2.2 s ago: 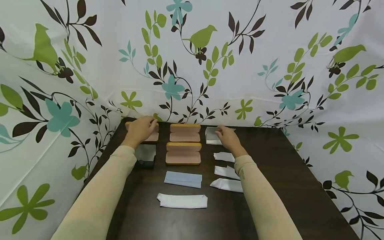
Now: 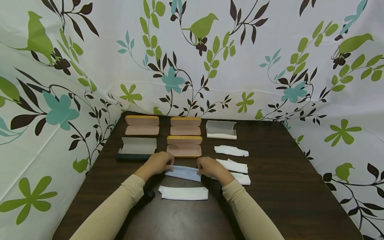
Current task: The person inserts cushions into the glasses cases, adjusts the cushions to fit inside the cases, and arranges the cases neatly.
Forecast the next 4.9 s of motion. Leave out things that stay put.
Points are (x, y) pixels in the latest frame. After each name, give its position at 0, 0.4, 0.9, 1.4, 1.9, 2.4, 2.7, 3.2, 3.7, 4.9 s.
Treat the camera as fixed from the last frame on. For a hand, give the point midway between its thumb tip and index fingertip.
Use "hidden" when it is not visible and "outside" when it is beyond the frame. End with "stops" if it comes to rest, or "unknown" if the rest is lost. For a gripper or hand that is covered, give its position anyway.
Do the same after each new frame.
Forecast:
light blue folded cloth: (183, 173) (183, 172) (183, 169) (183, 166) (175, 162) (164, 159) (155, 157) (141, 153) (136, 149) (136, 147)
left hand: (169, 171) (170, 170) (169, 168) (169, 165) (162, 160) (150, 157) (140, 155) (126, 151) (120, 146) (119, 146)
right hand: (197, 174) (195, 174) (197, 172) (196, 168) (189, 163) (179, 161) (169, 158) (154, 151) (148, 148) (146, 146)

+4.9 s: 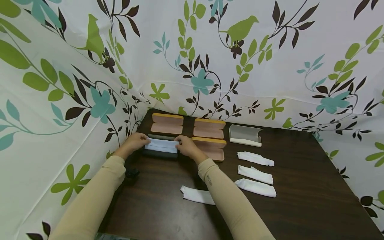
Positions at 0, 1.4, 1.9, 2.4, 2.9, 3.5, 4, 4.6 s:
black glasses case: (161, 147) (161, 147) (162, 146) (162, 147) (161, 147) (161, 149) (162, 152) (161, 156)
left hand: (146, 142) (149, 145) (150, 133) (154, 136) (153, 138) (151, 140) (150, 144) (148, 156)
right hand: (171, 145) (175, 152) (171, 138) (168, 141) (168, 142) (168, 144) (167, 148) (167, 159)

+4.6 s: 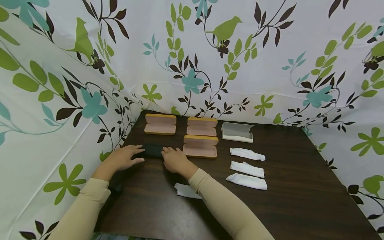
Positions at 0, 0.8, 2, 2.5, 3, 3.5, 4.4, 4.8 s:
black glasses case: (151, 151) (151, 151) (172, 152) stops
left hand: (141, 155) (140, 156) (158, 149) (165, 147) (172, 146) (178, 143) (183, 175) (183, 189)
right hand: (160, 157) (159, 159) (172, 149) (178, 146) (190, 143) (201, 141) (208, 140) (208, 140)

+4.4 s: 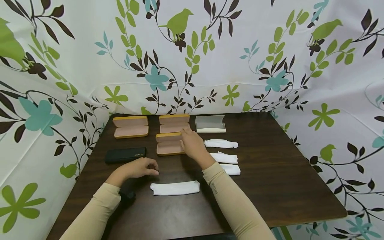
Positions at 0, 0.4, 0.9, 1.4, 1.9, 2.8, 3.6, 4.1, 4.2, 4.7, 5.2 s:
white folded cloth: (175, 188) (175, 188) (175, 188) (175, 186) (172, 185) (170, 182) (169, 181) (169, 182) (169, 182) (170, 178) (169, 176)
left hand: (155, 175) (156, 188) (154, 192) (155, 185) (154, 185) (152, 177) (152, 178) (151, 179) (151, 178) stops
right hand: (179, 136) (178, 136) (179, 139) (179, 139) (179, 139) (172, 156) (177, 183) (178, 185) (178, 185) (179, 179) (183, 178)

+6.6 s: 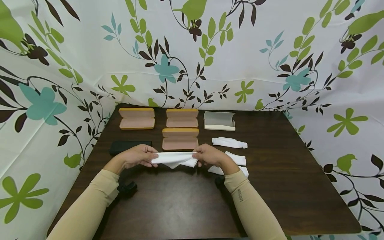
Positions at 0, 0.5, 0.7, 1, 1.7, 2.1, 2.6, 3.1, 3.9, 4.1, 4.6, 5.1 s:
white folded cloth: (175, 159) (176, 157) (176, 157) (176, 155) (177, 148) (177, 145) (180, 140) (181, 144) stops
left hand: (156, 159) (157, 156) (157, 155) (156, 154) (159, 147) (159, 144) (162, 139) (160, 142) (162, 142) (166, 150) (167, 153) (167, 153)
right hand: (191, 160) (192, 158) (192, 157) (192, 155) (193, 149) (193, 146) (195, 140) (196, 141) (196, 140) (196, 140) (195, 139) (189, 143)

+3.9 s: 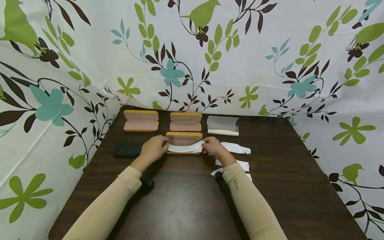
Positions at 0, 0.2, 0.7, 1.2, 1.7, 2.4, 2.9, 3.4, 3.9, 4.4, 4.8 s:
left hand: (166, 145) (169, 153) (170, 156) (170, 156) (167, 135) (169, 156) (168, 157) (168, 156) (168, 156) (168, 156) (178, 149)
right hand: (200, 144) (200, 144) (198, 143) (193, 146) (201, 135) (192, 157) (193, 158) (193, 157) (193, 157) (194, 155) (209, 147)

